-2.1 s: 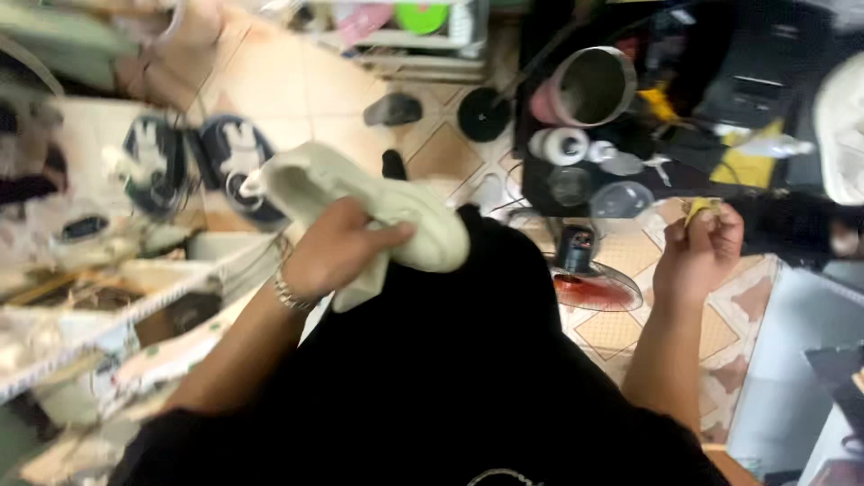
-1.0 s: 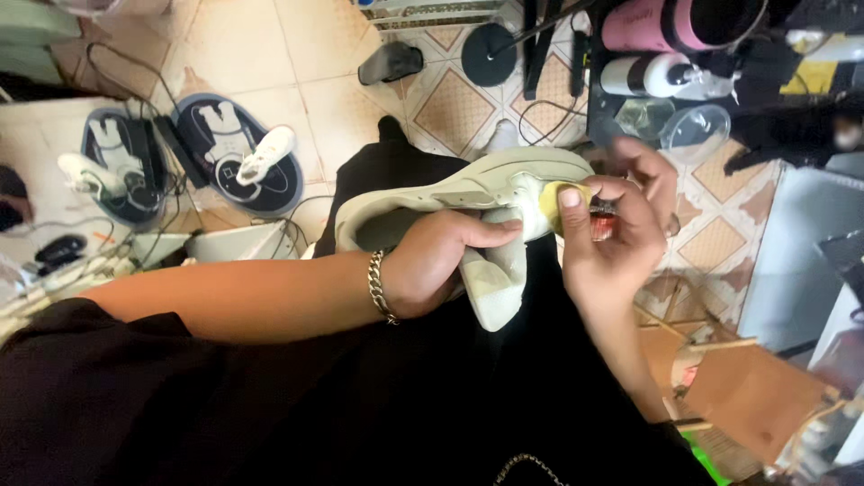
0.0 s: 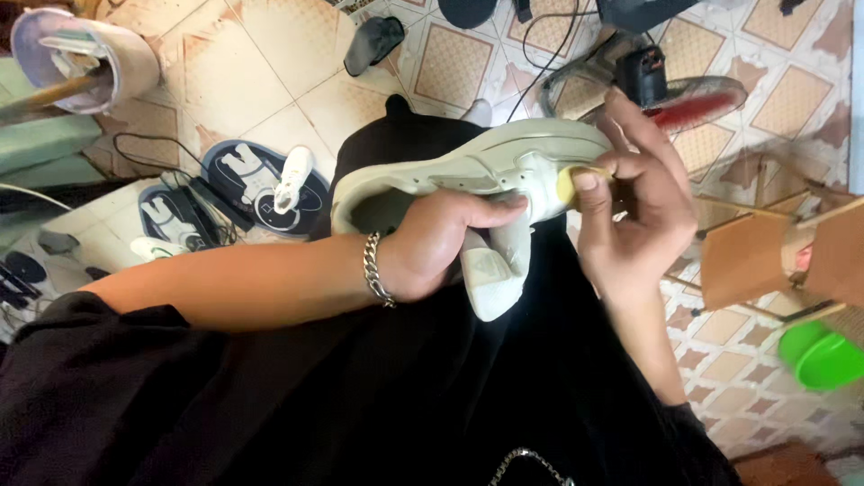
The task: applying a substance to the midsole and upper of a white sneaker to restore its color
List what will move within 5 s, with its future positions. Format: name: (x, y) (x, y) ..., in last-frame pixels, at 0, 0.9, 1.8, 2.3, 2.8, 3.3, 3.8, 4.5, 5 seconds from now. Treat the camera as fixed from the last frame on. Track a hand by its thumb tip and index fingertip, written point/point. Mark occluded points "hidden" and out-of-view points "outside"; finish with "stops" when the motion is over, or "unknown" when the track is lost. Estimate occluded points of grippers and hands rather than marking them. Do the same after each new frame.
white sneaker: (466, 184) (525, 184) (392, 136) (387, 132) (405, 150) (410, 156) (392, 164) (384, 167) (380, 166)
small yellow sponge: (571, 185) (638, 180) (466, 168) (466, 169) (490, 183) (488, 184) (474, 189) stops
left hand: (526, 201)/(534, 188) (581, 194)/(581, 190) (443, 153)/(453, 150) (436, 154)/(434, 180) (450, 168)/(458, 174) (461, 190)/(494, 176) (457, 211)/(497, 164) (457, 220)/(493, 172) (465, 223)/(492, 161)
right hand: (583, 163)/(587, 164) (647, 158)/(639, 164) (469, 148)/(482, 152) (479, 158)/(486, 152) (500, 177)/(517, 166) (508, 168)/(506, 174) (494, 185)/(511, 179) stops

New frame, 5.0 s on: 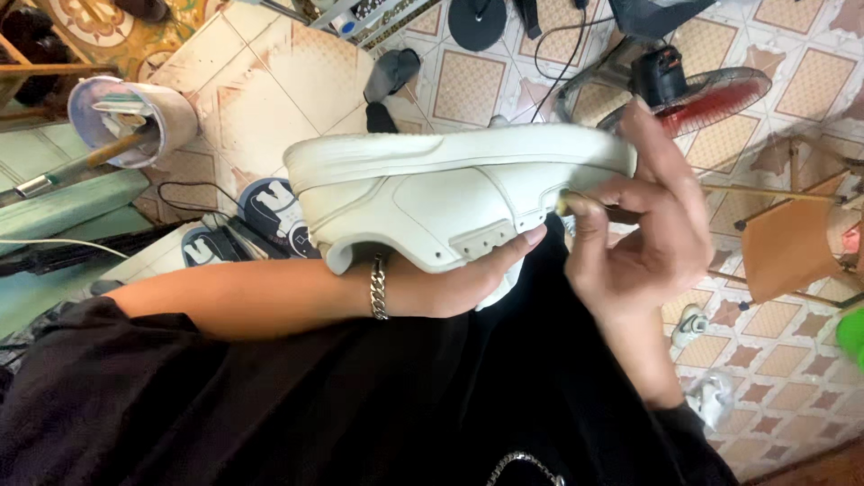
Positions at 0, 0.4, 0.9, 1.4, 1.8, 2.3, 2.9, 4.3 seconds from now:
small yellow sponge: (563, 205) (561, 201) (558, 203) (569, 204) (558, 198) (573, 198) (561, 251) (543, 244)
left hand: (543, 236)/(556, 176) (539, 237)/(554, 186) (538, 232)/(553, 175) (534, 228)/(555, 182) (538, 223)/(560, 177) (515, 210)/(526, 186) (509, 203)/(516, 189) (514, 196)/(518, 175)
right hand: (586, 200)/(589, 185) (578, 186)/(580, 184) (579, 195)/(578, 190) (593, 197)/(586, 186) (578, 191)/(583, 187) (591, 183)/(591, 184) (566, 251)/(568, 221) (546, 239)/(551, 235)

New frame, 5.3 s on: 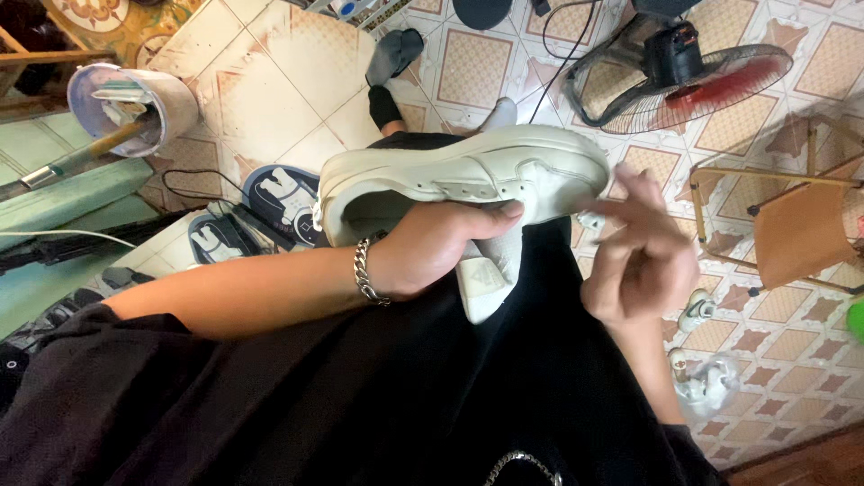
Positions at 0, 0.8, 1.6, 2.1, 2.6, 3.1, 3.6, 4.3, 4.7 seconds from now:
white sneaker: (462, 189) (456, 189) (450, 188) (443, 186) (443, 193) (447, 191) (447, 191) (446, 193) (448, 199)
small yellow sponge: hidden (557, 208) (559, 207) (557, 211) (549, 207) (556, 208) (552, 250) (550, 254) (543, 259)
left hand: (527, 209)/(521, 174) (532, 228)/(551, 191) (531, 237)/(550, 199) (497, 252)/(532, 227) (526, 239)/(545, 202) (529, 234)/(545, 191) (506, 217)/(514, 184) (508, 213)/(506, 167) (504, 215)/(512, 180)
right hand: (617, 233)/(607, 236) (581, 190)/(583, 197) (583, 191)/(588, 193) (582, 200)/(583, 196) (572, 197)/(574, 194) (577, 193)/(579, 195) (565, 236)/(553, 229) (553, 256)/(563, 247) (547, 256)/(558, 250)

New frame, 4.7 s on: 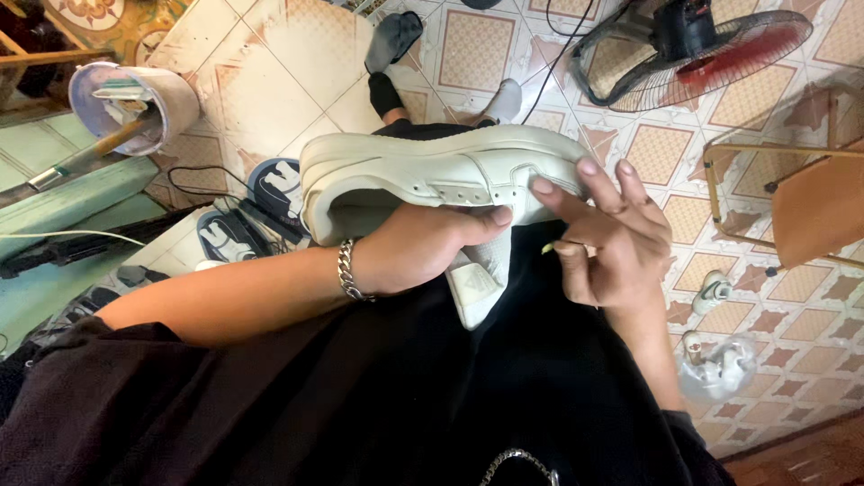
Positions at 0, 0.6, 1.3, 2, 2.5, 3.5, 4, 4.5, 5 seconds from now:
small yellow sponge: (548, 248) (556, 256) (546, 257) (530, 256) (551, 207) (553, 216) (552, 215) (544, 226) (536, 254)
left hand: (506, 204)/(514, 166) (502, 208)/(511, 178) (503, 208)/(517, 185) (502, 215)/(519, 197) (516, 218)/(530, 193) (521, 227)/(536, 203) (525, 226)/(542, 201) (512, 227)/(527, 197) (520, 194)/(502, 147)
right hand: (552, 246)/(564, 238) (562, 254)/(573, 249) (547, 253)/(561, 247) (531, 251)/(547, 245) (568, 191)/(577, 194) (578, 199)/(578, 198) (580, 204)/(573, 200) (560, 212)/(555, 211) (526, 250)/(548, 247)

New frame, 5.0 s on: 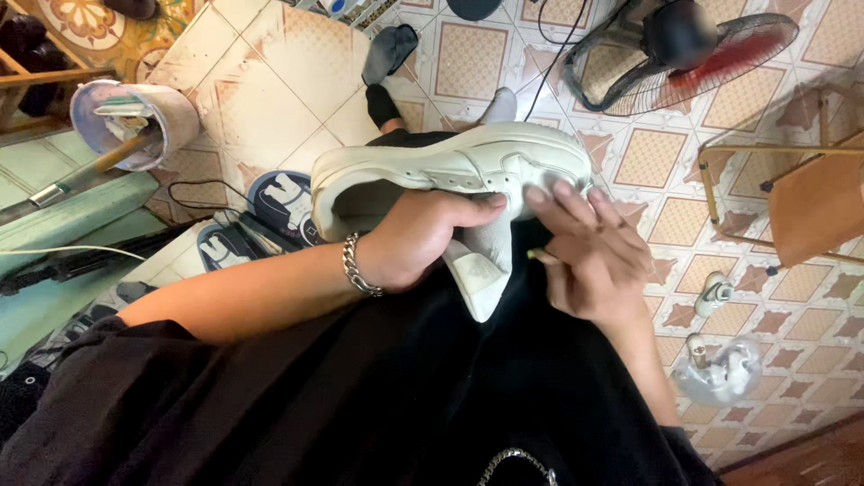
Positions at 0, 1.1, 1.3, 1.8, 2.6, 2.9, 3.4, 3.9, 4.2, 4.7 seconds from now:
white sneaker: (451, 185) (451, 179) (450, 179) (449, 180) (446, 186) (441, 183) (438, 174) (446, 170) (446, 164) (464, 149)
small yellow sponge: (533, 254) (608, 224) (553, 203) (537, 190) (538, 185) (518, 195) (526, 194) (531, 198) (515, 200) (636, 176)
left hand: (515, 195)/(497, 152) (497, 194)/(503, 178) (498, 190)/(500, 166) (499, 196)/(502, 164) (497, 202)/(506, 182) (491, 199)/(498, 184) (486, 191)/(483, 162) (491, 187)/(492, 165) (493, 179)/(492, 165) (490, 156)/(492, 149)
right hand: (523, 250)/(544, 247) (604, 224)/(619, 233) (560, 198)/(571, 199) (541, 177)/(548, 176) (549, 169)/(554, 173) (529, 175)/(530, 188) (531, 176)/(537, 184) (543, 184)/(542, 185) (521, 191)/(526, 187) (662, 171)/(668, 168)

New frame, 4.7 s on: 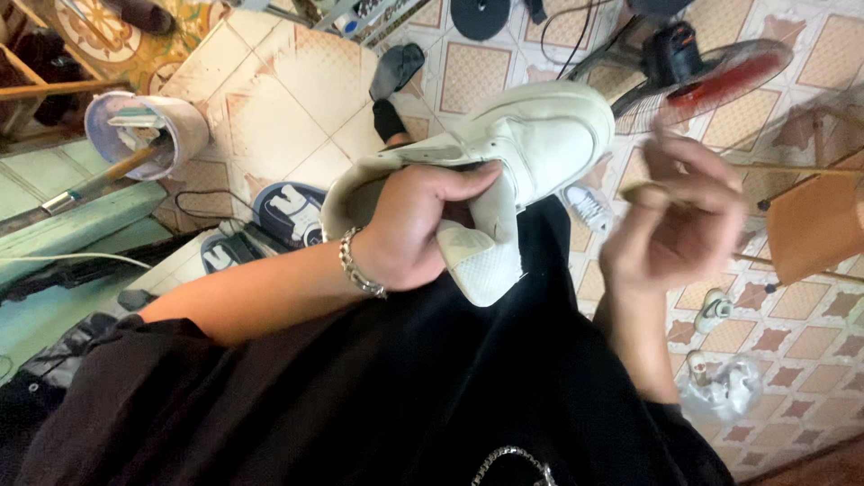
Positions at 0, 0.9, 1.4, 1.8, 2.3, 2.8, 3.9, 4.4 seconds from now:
white sneaker: (473, 166) (514, 177) (508, 183) (505, 190) (499, 189) (503, 193) (495, 193) (489, 192)
small yellow sponge: (635, 194) (602, 243) (585, 270) (571, 255) hidden hidden (601, 216) (616, 213)
left hand: (497, 173)/(498, 167) (534, 178)/(546, 174) (528, 186)/(536, 173) (529, 191)/(539, 180) (545, 202)/(552, 165) (552, 203)/(558, 160) (538, 255)/(567, 207) (533, 257)/(566, 212)
right hand: (659, 190)/(664, 187) (623, 239)/(626, 222) (575, 277)/(601, 267) (585, 269)/(603, 244) (616, 272)/(600, 201) (643, 246)/(612, 194) (639, 211)/(639, 202) (646, 208)/(655, 202)

